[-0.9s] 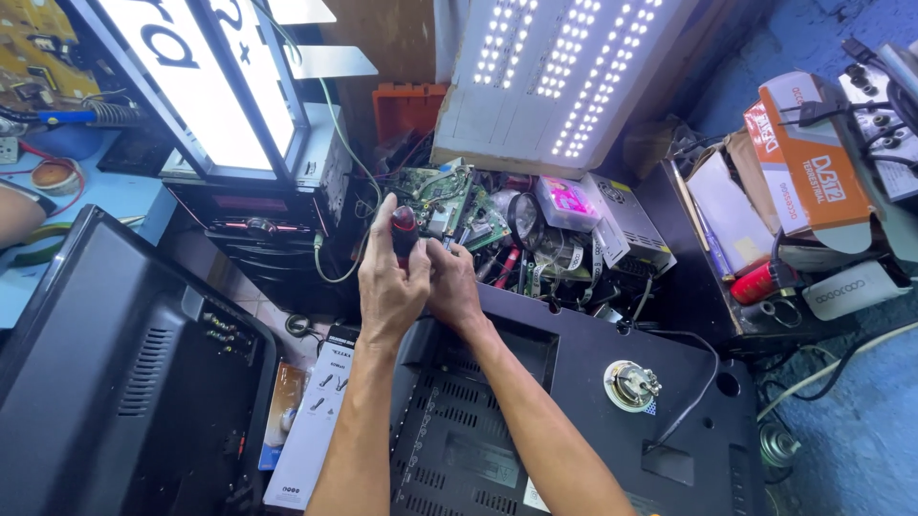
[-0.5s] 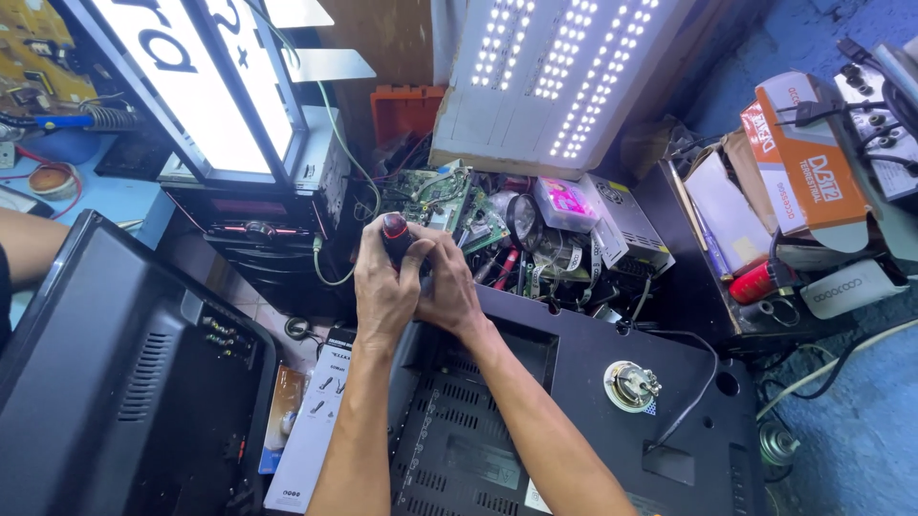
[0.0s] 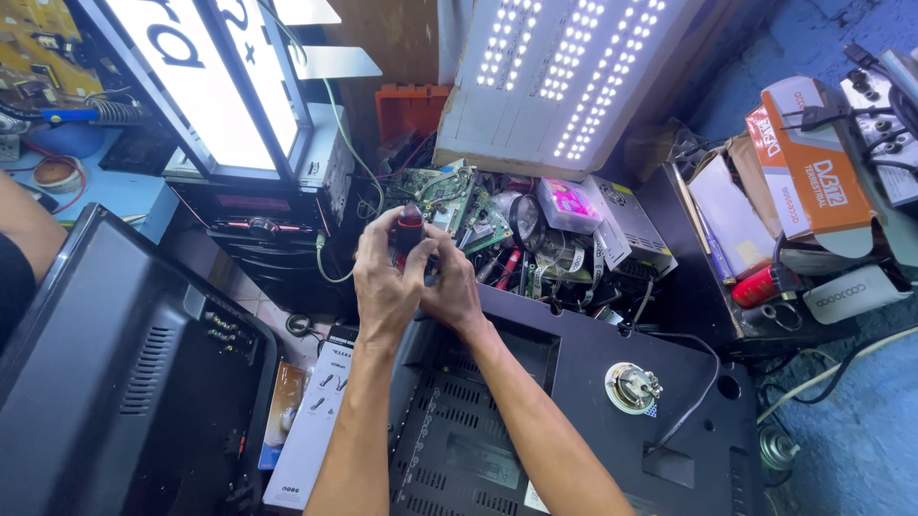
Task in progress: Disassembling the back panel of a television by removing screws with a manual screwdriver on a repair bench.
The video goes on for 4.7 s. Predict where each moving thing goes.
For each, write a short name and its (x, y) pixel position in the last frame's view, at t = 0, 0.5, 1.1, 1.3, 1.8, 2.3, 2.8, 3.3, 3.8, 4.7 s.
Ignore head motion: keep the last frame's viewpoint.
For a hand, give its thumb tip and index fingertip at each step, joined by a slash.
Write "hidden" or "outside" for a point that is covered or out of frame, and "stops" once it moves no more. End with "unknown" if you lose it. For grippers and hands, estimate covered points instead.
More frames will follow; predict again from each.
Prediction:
red and black screwdriver: (409, 235) (410, 234) (410, 231) (412, 238) (418, 237) (427, 234) (420, 239) (424, 238) (435, 233) (485, 215)
left hand: (435, 240)/(404, 207) (435, 240)/(393, 202) (427, 241)/(397, 205) (442, 246)/(405, 210) (451, 254)/(409, 216) (400, 293)/(404, 286) (399, 291)/(403, 286) (398, 291)/(403, 287) (405, 288)/(407, 283) (427, 293)/(430, 290)
right hand: (405, 269)/(415, 227) (404, 269)/(413, 232) (408, 265)/(413, 244) (404, 264)/(415, 234) (408, 264)/(418, 247) (412, 253)/(426, 223) (398, 255)/(429, 212) (403, 252)/(442, 207) (419, 241)/(458, 201) (470, 222)/(512, 197)

